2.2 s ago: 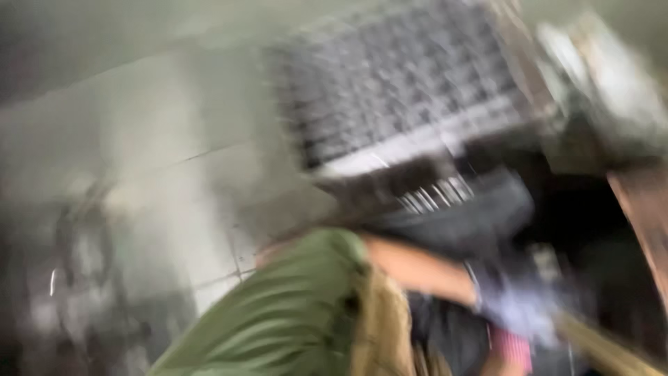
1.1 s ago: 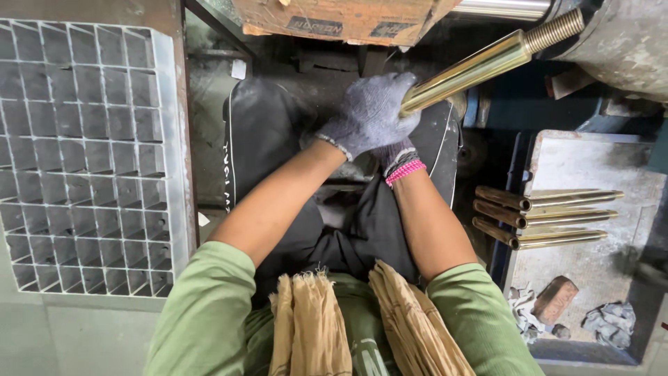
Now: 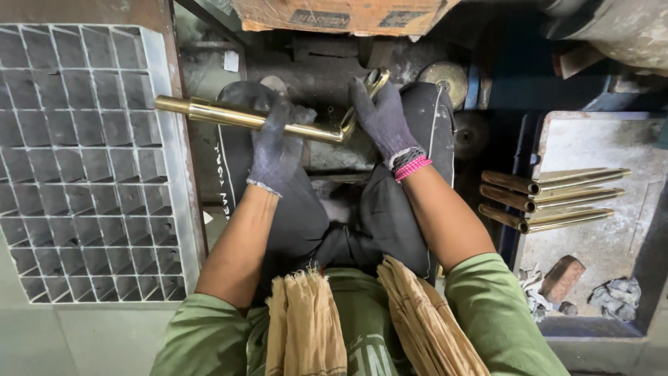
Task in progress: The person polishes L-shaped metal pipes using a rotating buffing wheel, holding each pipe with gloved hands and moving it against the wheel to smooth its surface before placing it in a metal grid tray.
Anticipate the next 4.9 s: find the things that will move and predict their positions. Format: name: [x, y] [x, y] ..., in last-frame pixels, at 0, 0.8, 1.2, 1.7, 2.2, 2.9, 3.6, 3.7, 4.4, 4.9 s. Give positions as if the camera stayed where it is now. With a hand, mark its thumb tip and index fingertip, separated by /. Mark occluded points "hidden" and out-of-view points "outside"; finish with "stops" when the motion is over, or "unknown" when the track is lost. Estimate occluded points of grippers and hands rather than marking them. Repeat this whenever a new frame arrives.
L-shaped brass pipe: [292, 127] [308, 145] [309, 209] [327, 223] [274, 235] [294, 218] [285, 215] [309, 206] [309, 134] [294, 101]
brown polishing compound bar: [562, 280] [562, 280] [562, 280] [562, 280] [562, 280] [444, 166] [617, 191] [633, 269] [574, 280] [574, 280]
left hand: [286, 104]/[278, 98] [293, 135]/[298, 136] [309, 207]/[300, 191] [308, 237]/[298, 221] [221, 221]/[241, 227] [270, 193]/[275, 208] [257, 184]/[271, 203] [267, 176]/[278, 193] [264, 113]/[279, 133] [269, 56]/[272, 71]
right hand: [353, 82]/[356, 93] [359, 101]/[366, 121] [367, 216]/[390, 184] [383, 220]/[408, 183] [554, 199]/[568, 198] [446, 172]/[458, 144] [586, 203]/[614, 203] [602, 257]/[618, 265] [373, 85]/[368, 87] [360, 59]/[349, 59]

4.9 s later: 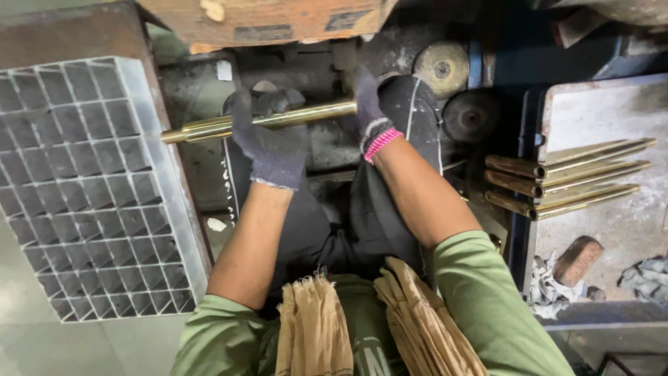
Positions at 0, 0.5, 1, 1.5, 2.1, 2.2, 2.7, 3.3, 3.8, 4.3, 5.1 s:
L-shaped brass pipe: [282, 119] [280, 100] [285, 85] [319, 259] [338, 310] [348, 314] [350, 325] [506, 269] [425, 198] [425, 142] [411, 86]
left hand: [243, 91]/[249, 105] [237, 69]/[251, 84] [250, 62]/[265, 81] [271, 261]/[291, 250] [275, 322]/[297, 310] [289, 333]/[308, 316] [290, 341]/[312, 317] [362, 291]/[380, 250] [343, 122]/[361, 127] [353, 97]/[368, 102] [349, 85]/[354, 89]
right hand: [349, 63]/[338, 64] [342, 55]/[332, 56] [353, 55]/[339, 61] [383, 172]/[373, 151] [352, 295]/[348, 267] [346, 340]/[334, 300] [409, 265]/[379, 242] [476, 259]/[495, 256] [434, 212]/[424, 177] [422, 153]/[420, 136] [389, 94]/[398, 77]

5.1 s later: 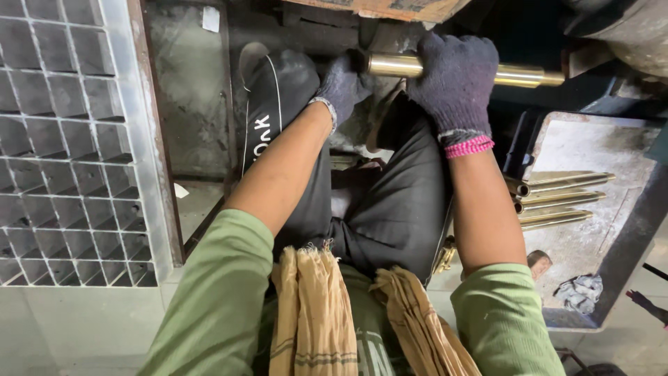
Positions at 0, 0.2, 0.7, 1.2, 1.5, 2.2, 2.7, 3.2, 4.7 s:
L-shaped brass pipe: [428, 68] [436, 57] [436, 244] [452, 283] [382, 187] [368, 154] [348, 176] [391, 179] [356, 105]
left hand: [361, 56]/[364, 61] [359, 67]/[365, 70] [414, 113]/[425, 125] [425, 140]/[440, 147] [330, 81]/[353, 102] [194, 129]/[206, 120] [231, 172]/[241, 167] [191, 176]/[200, 164] [313, 6]/[378, 42]
right hand: [411, 69]/[424, 53] [409, 64]/[422, 52] [436, 248]/[439, 213] [460, 267]/[465, 244] [373, 199]/[389, 191] [347, 176]/[357, 154] [330, 205]/[333, 178] [363, 212]/[367, 183] [336, 87]/[342, 100]

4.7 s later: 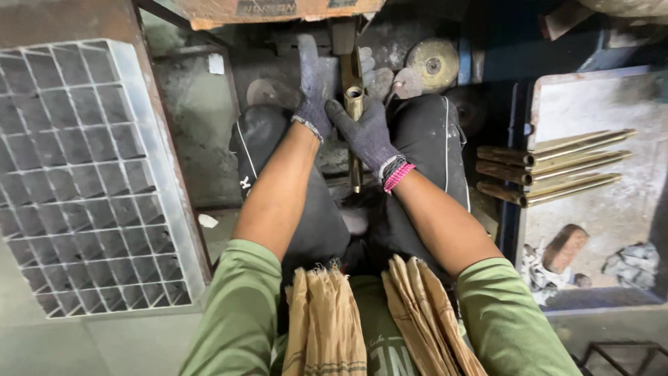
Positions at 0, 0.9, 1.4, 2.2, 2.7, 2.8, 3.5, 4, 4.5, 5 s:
L-shaped brass pipe: [355, 115] [350, 95] [344, 88] [348, 82] [346, 71] [345, 71] [374, 179] [378, 151] [346, 87] [344, 77]
left hand: [297, 37]/[366, 52] [303, 31]/[350, 34] [296, 29]/[338, 25] [261, 144]/[310, 112] [324, 132]/[332, 100] [271, 125]/[311, 96] [405, 199]/[394, 186] [369, 165]/[368, 143] [368, 77]/[363, 78] [360, 69]/[359, 78]
right hand: [330, 104]/[339, 115] [328, 83]/[332, 91] [324, 76]/[324, 67] [332, 72]/[333, 71] [338, 66]/[346, 65] [338, 64]/[349, 63] [414, 274]/[446, 212] [498, 146]/[473, 141] [437, 118]/[409, 116] [427, 99]/[402, 95]

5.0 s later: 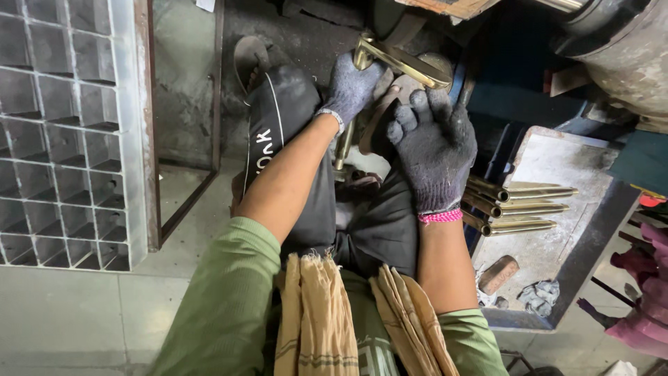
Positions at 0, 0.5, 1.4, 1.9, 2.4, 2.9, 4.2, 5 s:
L-shaped brass pipe: [376, 61] [375, 53] [428, 250] [440, 195] [384, 103] [369, 80] [375, 88] [423, 249]
brown polishing compound bar: [497, 275] [497, 275] [497, 275] [497, 275] [497, 275] [497, 275] [497, 275] [529, 275]
left hand: [385, 59]/[379, 68] [379, 53]/[371, 63] [461, 212]/[437, 200] [431, 211]/[418, 186] [413, 101]/[402, 109] [401, 77]/[392, 87] [405, 90]/[397, 93] [424, 289]/[421, 277]
right hand: [464, 110]/[440, 98] [460, 101]/[434, 86] [471, 324]/[427, 285] [548, 273]/[495, 211] [441, 33]/[413, 28] [412, 16]/[390, 7] [427, 21]/[402, 21] [531, 248]/[543, 247]

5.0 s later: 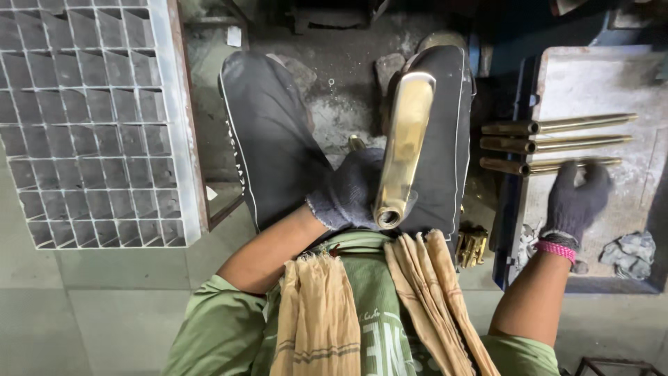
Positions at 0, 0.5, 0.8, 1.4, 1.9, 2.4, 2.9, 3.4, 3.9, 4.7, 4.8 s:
L-shaped brass pipe: [402, 162] [402, 170] [393, 152] [380, 148] [401, 139] [354, 56] [349, 44] [377, 57] [414, 161] [394, 139] [401, 125]
brown polishing compound bar: [587, 214] [617, 197] [473, 89] [497, 9] [560, 223] [554, 214] stops
small shiny metal piece: hidden hidden hidden hidden hidden hidden hidden hidden hidden [534, 152] [451, 198]
left hand: [413, 203]/[407, 191] [415, 214]/[406, 202] [411, 193]/[397, 183] [397, 186]/[385, 176] [406, 177]/[401, 167] [379, 45]/[373, 51] [376, 36]/[369, 41] [395, 76]/[389, 77] [403, 154]/[407, 179] [402, 170]/[402, 168] [410, 172]/[403, 158]
right hand: [570, 171]/[586, 168] [630, 199]/[621, 197] [474, 88]/[472, 80] [467, 18]/[498, 9] [560, 142]/[567, 135] outside outside outside/[416, 3] [528, 220]/[530, 216] [550, 176]/[545, 161] [469, 207]/[479, 179]

